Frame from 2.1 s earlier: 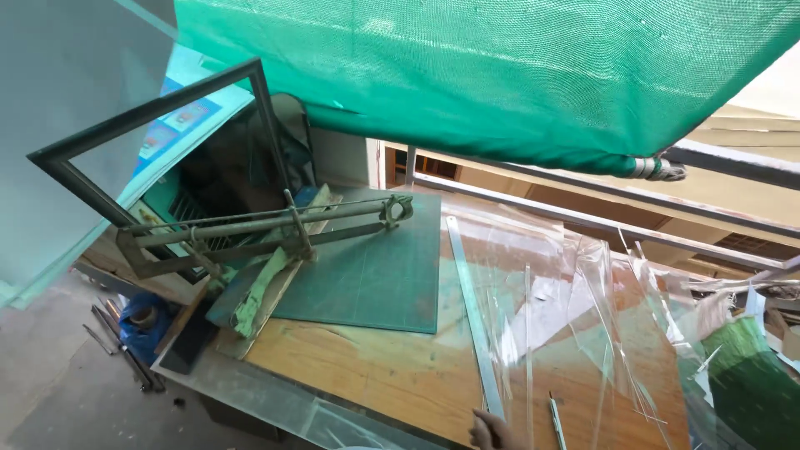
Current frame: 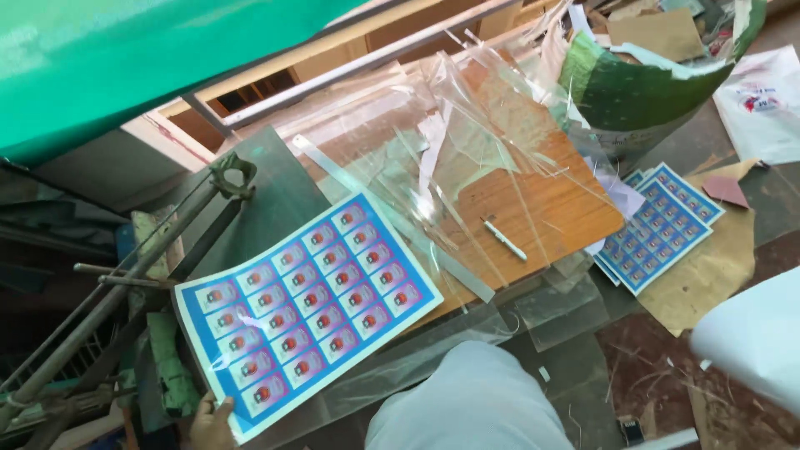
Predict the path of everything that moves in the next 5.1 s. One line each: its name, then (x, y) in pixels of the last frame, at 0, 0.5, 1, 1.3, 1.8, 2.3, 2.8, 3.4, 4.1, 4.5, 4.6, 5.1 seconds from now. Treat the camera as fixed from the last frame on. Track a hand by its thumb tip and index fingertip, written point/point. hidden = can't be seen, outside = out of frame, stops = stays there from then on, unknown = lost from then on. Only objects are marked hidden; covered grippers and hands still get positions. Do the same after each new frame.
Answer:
blue and pink printed label sheet: (306, 312) (307, 300) (395, 250) (395, 250) (395, 250) (364, 285) (295, 312) (291, 315) (293, 314) (294, 317) (290, 318) (292, 312)
white backing paper sheet: hidden (789, 364) (776, 227) (690, 227) (619, 219) (659, 183) hidden hidden hidden hidden hidden hidden
long steel ruler: (390, 219) (390, 219) (390, 219) (390, 219) (390, 219) (390, 219) (375, 214) (376, 222) (364, 218) (357, 211) (356, 211) (428, 168)
left hand: (233, 396)/(225, 384) (305, 386)/(304, 371) (676, 288)/(642, 296) (634, 271)/(608, 258) (647, 265)/(609, 240) (462, 321)/(453, 307) (369, 295)/(344, 262) (372, 287)/(344, 259) (382, 266)/(343, 209) (382, 268)/(348, 221) (389, 263)/(359, 216) (387, 259)/(355, 205)

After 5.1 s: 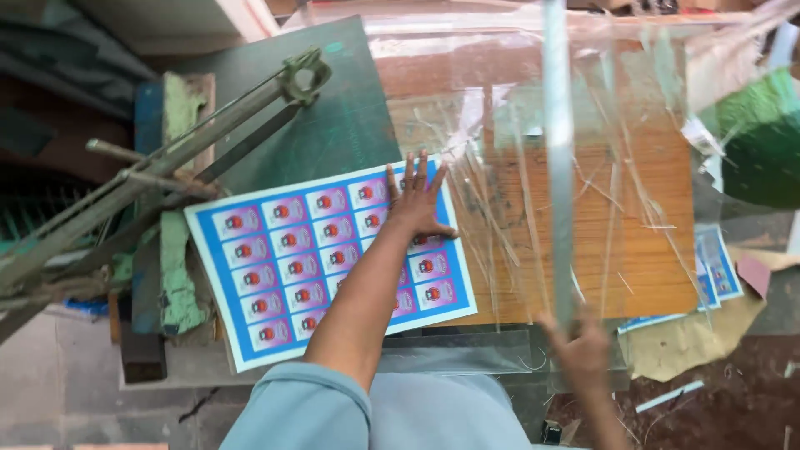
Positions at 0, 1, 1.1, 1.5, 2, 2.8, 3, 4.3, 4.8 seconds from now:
blue and pink printed label sheet: (335, 259) (348, 250) (349, 249) (347, 249) (346, 249) (348, 249) (347, 248) (342, 251) (337, 254)
long steel ruler: (559, 162) (448, 204) (448, 203) (446, 204) (445, 204) (446, 206) (446, 206) (446, 203) (447, 219)
left hand: (455, 239)/(442, 163) (450, 233)/(428, 164) (450, 235)/(428, 165) (450, 237)/(429, 164) (450, 237)/(429, 164) (449, 234)/(429, 166) (450, 233)/(429, 167) (455, 257)/(433, 177) (454, 258)/(431, 176)
right hand: (538, 320)/(576, 290) (476, 341)/(486, 312) (477, 340)/(488, 312) (474, 341)/(484, 313) (472, 343)/(483, 315) (473, 344)/(482, 316) (472, 342)/(482, 315) (474, 342)/(483, 314) (525, 313)/(537, 294)

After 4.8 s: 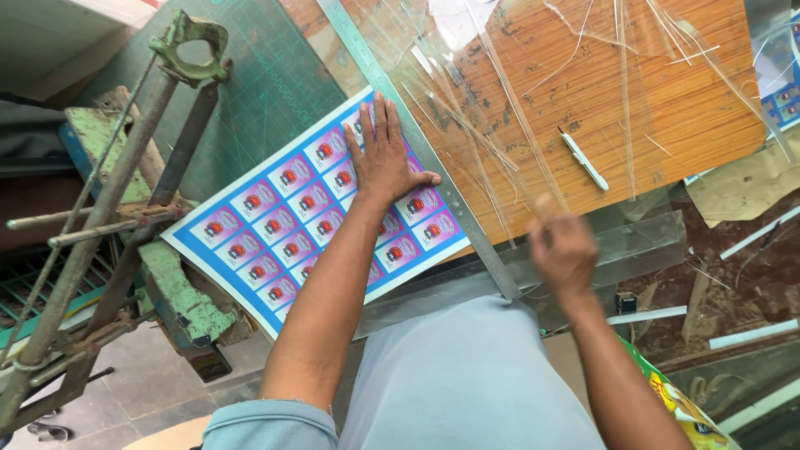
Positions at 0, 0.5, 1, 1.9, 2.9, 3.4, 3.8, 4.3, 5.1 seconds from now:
blue and pink printed label sheet: (322, 219) (322, 219) (322, 219) (322, 219) (326, 226) (295, 266) (56, 318) (183, 174) (378, 148)
long steel ruler: (420, 148) (420, 145) (411, 133) (410, 139) (417, 162) (408, 137) (445, 127) (590, 60) (619, 29)
white utility knife: (584, 160) (587, 135) (393, 81) hidden (541, 210) (551, 219) stops
left hand: (442, 187)/(387, 104) (440, 185)/(383, 97) (434, 182)/(382, 95) (435, 183)/(382, 94) (267, 275)/(207, 286) (182, 328)/(175, 341) outside (98, 342)/(85, 332) (347, 258)/(339, 246)
right hand: (534, 225)/(542, 200) (579, 142)/(594, 137) (402, 102)/(391, 71) (452, 202)/(441, 173) (532, 220)/(542, 193) (471, 248)/(489, 240) (506, 235)/(513, 231) (583, 224)/(595, 221) (628, 183)/(639, 180)

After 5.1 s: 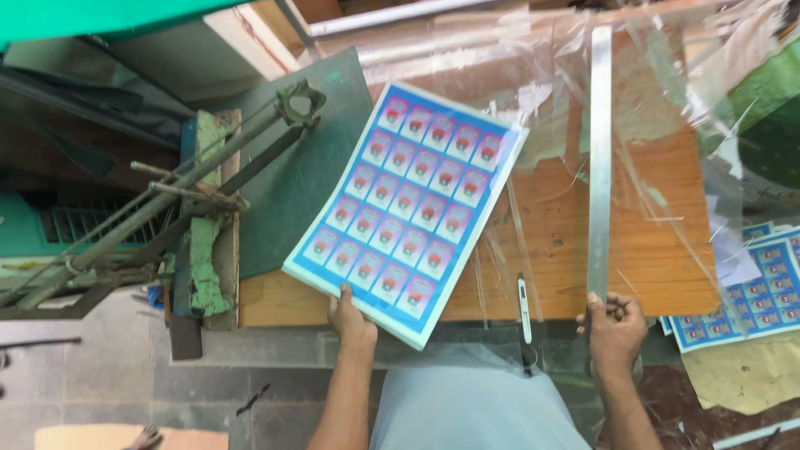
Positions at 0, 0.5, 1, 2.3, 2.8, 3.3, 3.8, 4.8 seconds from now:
blue and pink printed label sheet: (402, 206) (375, 217) hidden (426, 195) (433, 194) (432, 196) stops
long steel ruler: (600, 175) (599, 172) (631, 182) (536, 147) (528, 166) (532, 154) (529, 148) (528, 148)
white utility knife: (525, 310) (525, 310) (525, 310) (525, 310) (534, 298) (572, 258) (551, 268) (550, 272)
left hand: (345, 283)/(342, 273) (298, 282)/(295, 271) unknown
right hand: (592, 294)/(602, 296) (597, 288)/(610, 290) (624, 299)/(635, 301) (555, 264)/(572, 245) (537, 299)/(547, 293) (560, 260)/(580, 244) (549, 267)/(563, 245) (547, 271)/(558, 248)

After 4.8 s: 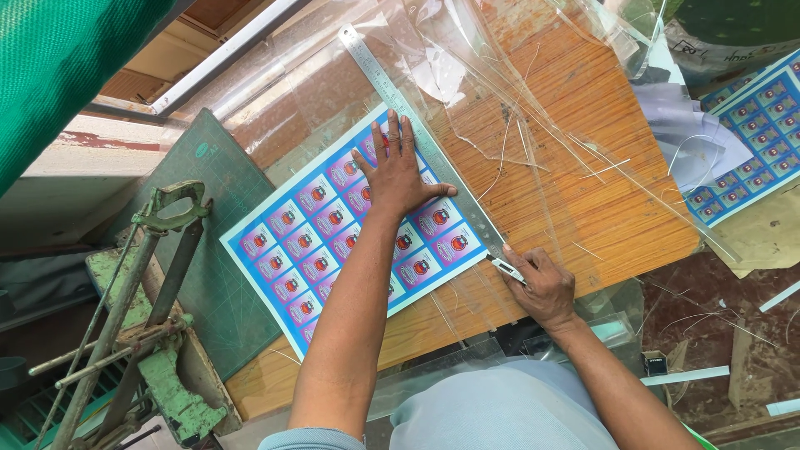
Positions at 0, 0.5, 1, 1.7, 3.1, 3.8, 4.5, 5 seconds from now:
long steel ruler: (430, 150) (432, 147) (432, 147) (454, 176) (453, 172) (447, 181) stops
white utility knife: (508, 269) (509, 269) (507, 270) (494, 205) hidden hidden (557, 253) (557, 253)
left hand: (458, 200)/(403, 118) (457, 199)/(400, 119) (458, 199)/(401, 119) (453, 197)/(398, 119) (448, 191)/(397, 117) (434, 229)/(384, 184) (363, 300)/(317, 288) (364, 296)/(319, 284)
right hand: (501, 273)/(503, 247) (500, 271)/(501, 246) (499, 273)/(501, 247) (494, 215)/(491, 204) (431, 154)/(418, 128) (526, 285)/(518, 258) (461, 192)/(479, 190) (454, 190)/(463, 186)

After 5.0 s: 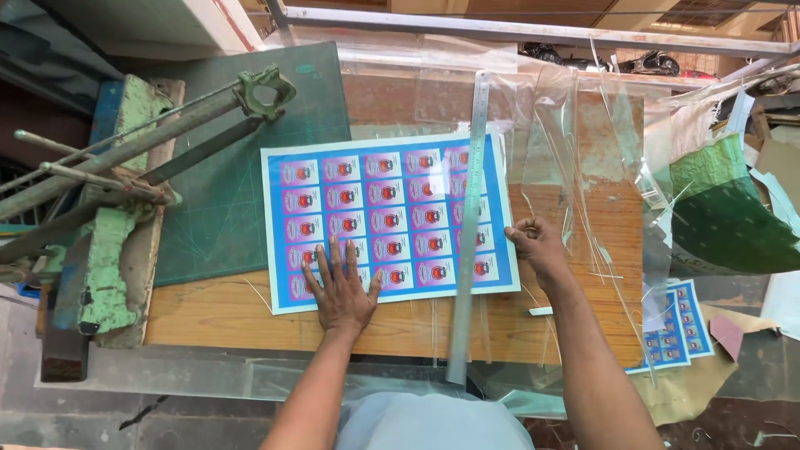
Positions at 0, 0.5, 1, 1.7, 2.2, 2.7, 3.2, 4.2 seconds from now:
long steel ruler: (470, 219) (470, 219) (441, 203) (381, 259) (375, 265) (368, 275) (377, 276) (352, 280)
white utility knife: (541, 311) (541, 311) (541, 311) (541, 311) (541, 311) (558, 312) stops
left hand: (379, 274)/(348, 240) (381, 275)/(350, 242) (395, 331)/(370, 312) (228, 319)/(226, 302) (227, 323)/(207, 304) (228, 330)/(197, 313) (227, 331)/(176, 305) (229, 332)/(192, 301)
right hand: (509, 228)/(515, 229) (622, 245)/(651, 233) (515, 283)/(515, 269) (492, 295)/(512, 261) (509, 277)/(518, 246) (505, 318)/(508, 308) (504, 317)/(509, 305) (504, 327)/(514, 307)

